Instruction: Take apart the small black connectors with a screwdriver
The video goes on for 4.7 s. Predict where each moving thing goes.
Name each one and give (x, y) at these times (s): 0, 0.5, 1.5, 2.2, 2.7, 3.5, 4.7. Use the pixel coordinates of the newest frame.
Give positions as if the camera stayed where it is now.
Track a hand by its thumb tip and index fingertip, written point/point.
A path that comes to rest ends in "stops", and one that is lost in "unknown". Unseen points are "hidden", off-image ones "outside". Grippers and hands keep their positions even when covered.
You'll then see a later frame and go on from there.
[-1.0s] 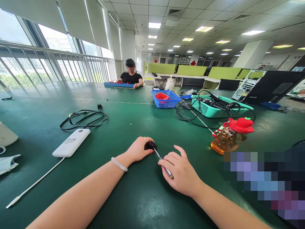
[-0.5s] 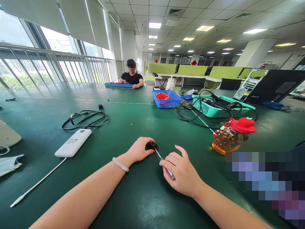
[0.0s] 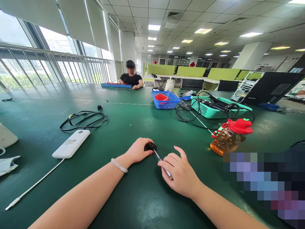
small screwdriver with clear handle: (163, 164) (161, 164) (170, 152) (174, 152) (172, 157) (171, 163) (164, 167)
black connector housing: (150, 147) (150, 148) (151, 147) (153, 152) (154, 153) (154, 151) (156, 155)
left hand: (152, 152)/(154, 145) (152, 152)/(154, 144) (153, 152)/(154, 144) (155, 156)/(157, 147) (156, 158)/(159, 149) (156, 158)/(157, 145) (157, 160)/(160, 149)
right hand: (163, 166)/(159, 167) (162, 166)/(157, 166) (169, 155)/(164, 153) (172, 148)/(169, 152) (170, 156)/(167, 160) (167, 163)/(166, 167) (161, 167)/(162, 168)

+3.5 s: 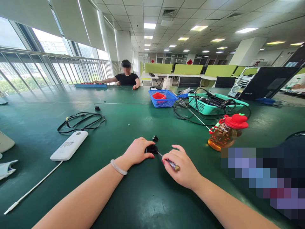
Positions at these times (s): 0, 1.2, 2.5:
small screwdriver with clear handle: (168, 161) (162, 164) (169, 153)
right hand: (165, 161)/(164, 165) (159, 164)/(159, 166) (167, 152)/(167, 154)

